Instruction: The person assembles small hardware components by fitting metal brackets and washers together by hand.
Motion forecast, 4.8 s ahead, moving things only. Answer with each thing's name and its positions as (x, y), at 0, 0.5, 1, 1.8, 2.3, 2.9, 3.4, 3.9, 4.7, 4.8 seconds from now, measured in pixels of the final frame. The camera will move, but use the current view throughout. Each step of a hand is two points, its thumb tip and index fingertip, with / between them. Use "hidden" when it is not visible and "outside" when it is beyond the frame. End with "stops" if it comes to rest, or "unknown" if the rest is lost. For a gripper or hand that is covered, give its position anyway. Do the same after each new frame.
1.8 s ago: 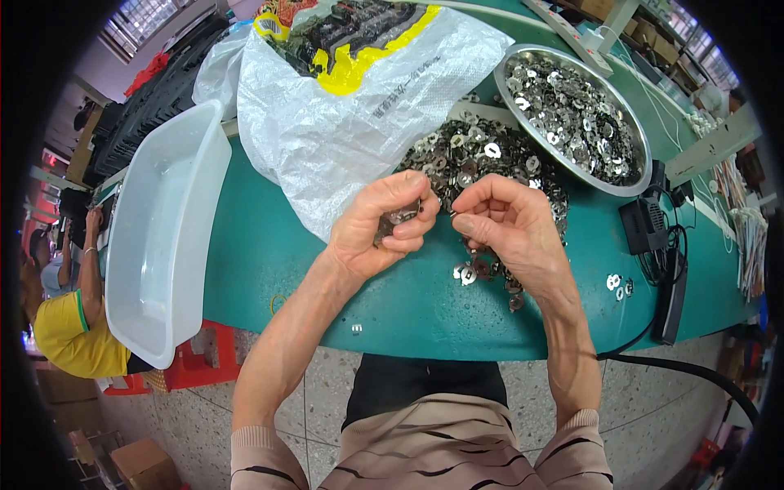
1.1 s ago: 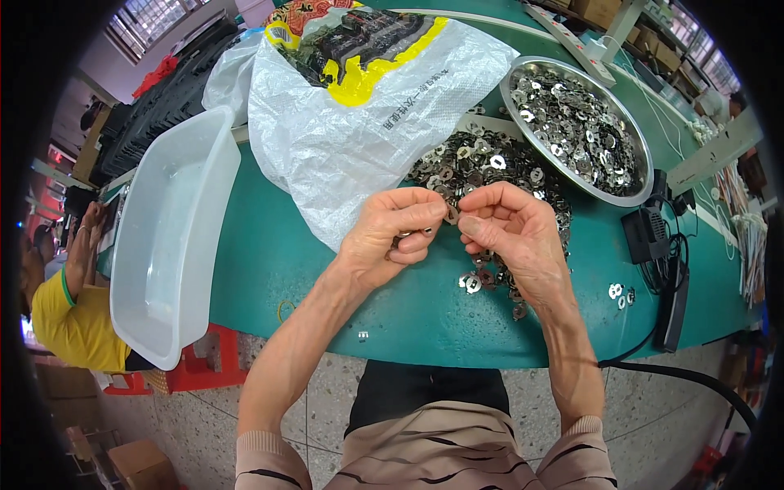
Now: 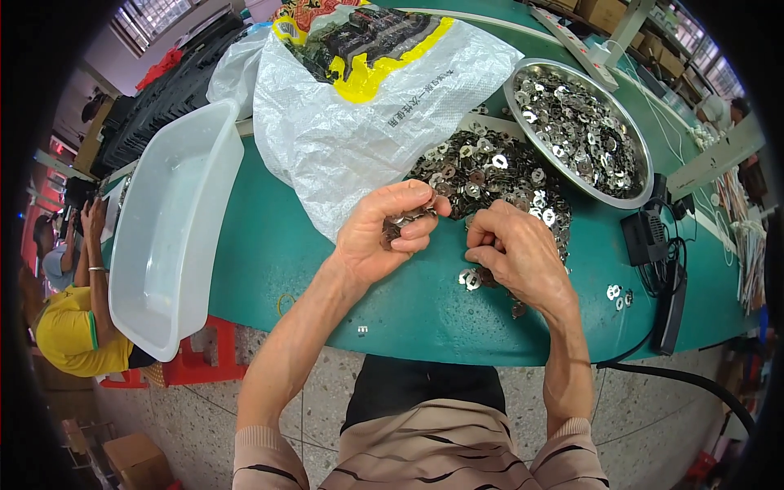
handful of metal washers: (399, 224) (401, 231) (396, 231) (395, 230) (402, 237) (404, 239) (398, 234) (401, 230) (410, 241) (411, 243)
slotted metal washer: hidden hidden hidden hidden (464, 213) (459, 211) (450, 214) (437, 227) (458, 221) (458, 221)
left hand: (424, 186)/(426, 199) (435, 200)/(445, 197) (428, 187)/(434, 194) (423, 183)/(431, 193) (442, 200)/(452, 205) (443, 204)/(449, 207) (428, 194)/(441, 196) (427, 191)/(440, 190) (445, 207)/(456, 202) (447, 210)/(458, 205)
right hand: (477, 257)/(481, 246) (475, 230)/(480, 229) (465, 265)/(467, 249) (455, 266)/(456, 261) (480, 208)/(475, 199) (469, 213)/(465, 203) (465, 215)/(459, 208) (451, 232)/(447, 216) (468, 220)/(466, 206) (467, 221)/(464, 207)

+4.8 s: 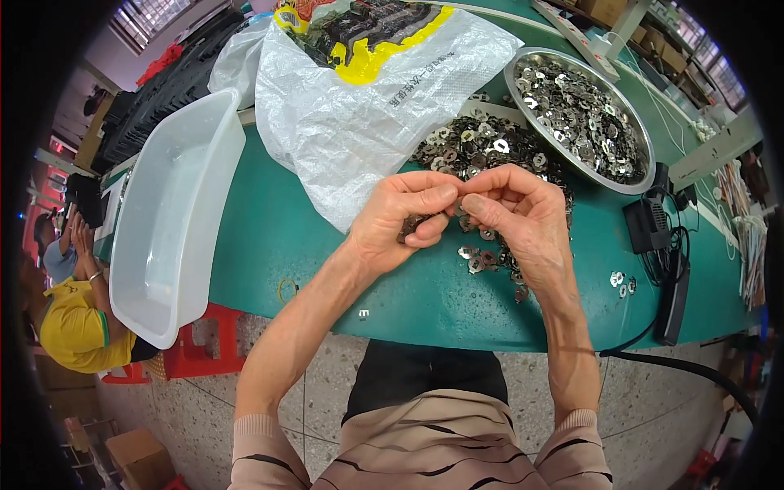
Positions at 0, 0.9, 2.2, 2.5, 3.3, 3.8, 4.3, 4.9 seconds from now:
handful of metal washers: (412, 225) (390, 216) (391, 217) (394, 220) (419, 200) (422, 203) (418, 197) (404, 212)
slotted metal washer: (459, 203) (438, 181) (435, 181) (444, 187) hidden hidden hidden hidden
slotted metal washer: hidden hidden hidden (476, 209) (465, 204) (463, 204) (463, 198) hidden
left hand: (448, 193)/(459, 188) (427, 175)/(444, 165) (425, 175)/(437, 169) (432, 179)/(442, 176) (459, 211)/(457, 191) (467, 219)/(464, 193) (457, 201)/(462, 188) (433, 177)/(445, 180)
right hand: (468, 203)/(465, 190) (470, 232)/(474, 216) (472, 245)/(476, 239) (486, 204)/(476, 197) (471, 214)/(464, 194) (475, 208)/(472, 195) (476, 203)/(479, 191) (468, 245)/(470, 228)

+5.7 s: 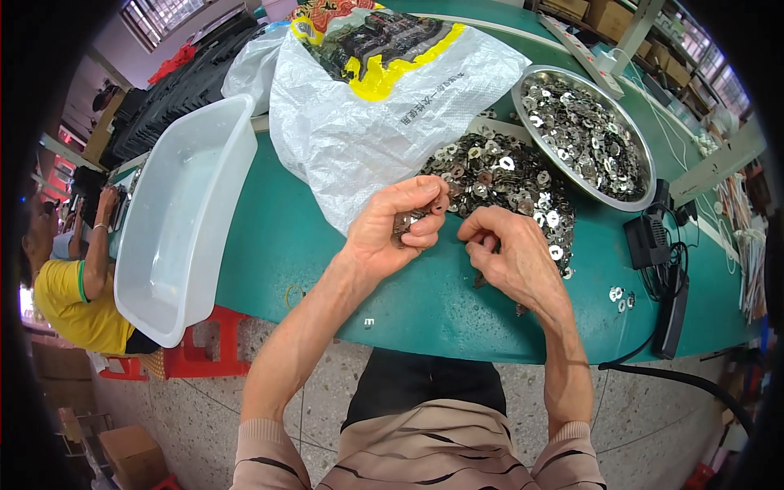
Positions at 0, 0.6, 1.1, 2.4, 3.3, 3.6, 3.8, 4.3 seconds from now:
handful of metal washers: (405, 220) (408, 228) (412, 225) (422, 236) (425, 209) stops
slotted metal washer: (473, 235) (474, 222) (475, 219) (469, 212) stops
left hand: (432, 186)/(443, 190) (438, 191)/(448, 196) (440, 192)/(444, 205) (460, 209)/(459, 209) stops
right hand: (480, 248)/(473, 241) (486, 213)/(477, 200) (489, 206)/(480, 196) (478, 217)/(473, 203) (488, 214)/(479, 208) stops

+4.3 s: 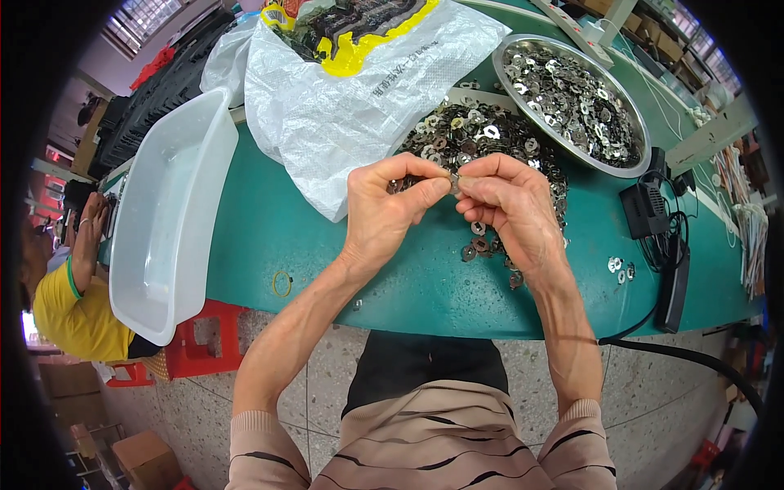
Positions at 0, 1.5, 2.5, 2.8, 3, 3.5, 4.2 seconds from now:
handful of metal washers: (402, 186) (412, 199) (413, 198) (404, 193) (403, 186) (402, 189) (404, 193)
right hand: (469, 182)/(461, 177) (475, 183)/(463, 178) (460, 183)/(458, 171) (459, 186)/(458, 177) (459, 185)/(458, 177) (456, 188)/(457, 182) (457, 193)/(453, 187)

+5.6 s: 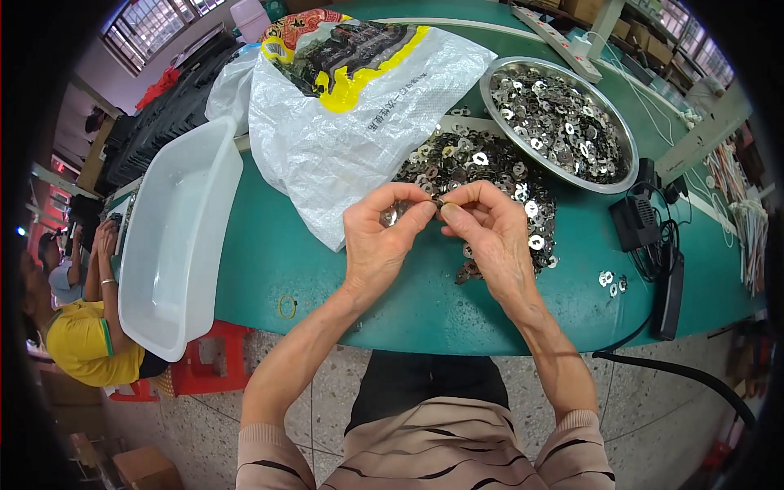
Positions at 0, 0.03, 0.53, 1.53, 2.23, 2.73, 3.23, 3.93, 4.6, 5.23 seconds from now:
handful of metal washers: (392, 214) (391, 214) (396, 211) (405, 223) (401, 226) (397, 222) (395, 231) (394, 236) (391, 224) (399, 224)
left hand: (429, 206)/(427, 200) (429, 206)/(426, 200) (432, 208)/(428, 206) (442, 221)/(440, 200) (437, 218)/(439, 202) (432, 214)/(429, 209) stops

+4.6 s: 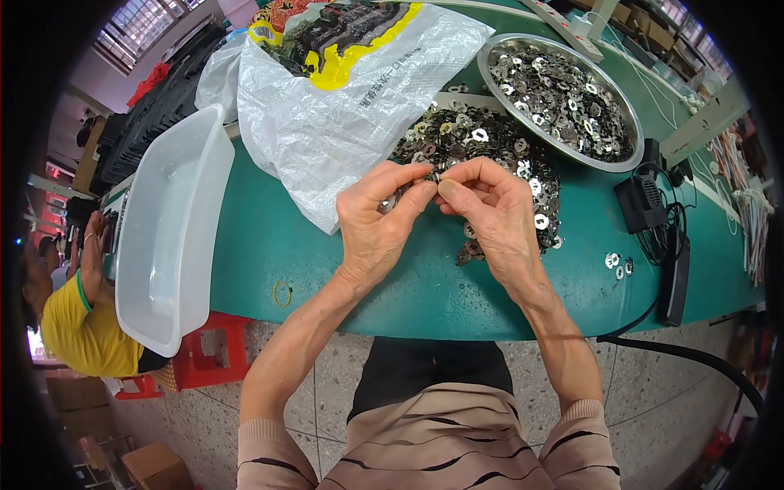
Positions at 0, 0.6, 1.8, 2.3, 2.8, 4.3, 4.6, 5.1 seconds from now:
handful of metal washers: (388, 203) (396, 204) (395, 195) (395, 191) (394, 192) (401, 201) (402, 205) (403, 212)
left hand: (429, 191)/(426, 174) (427, 193)/(429, 173) (433, 191)/(437, 180) (431, 187)/(433, 184) (432, 191)/(435, 182) (433, 197)/(437, 176) (436, 199)/(442, 177) (439, 202)/(442, 182)
right hand: (445, 186)/(443, 186) (445, 191)/(446, 188) (455, 183)/(448, 191) (448, 185)/(444, 187) (455, 186)/(448, 182) (451, 181)/(440, 180) (454, 178)/(446, 170) (452, 179)/(445, 173)

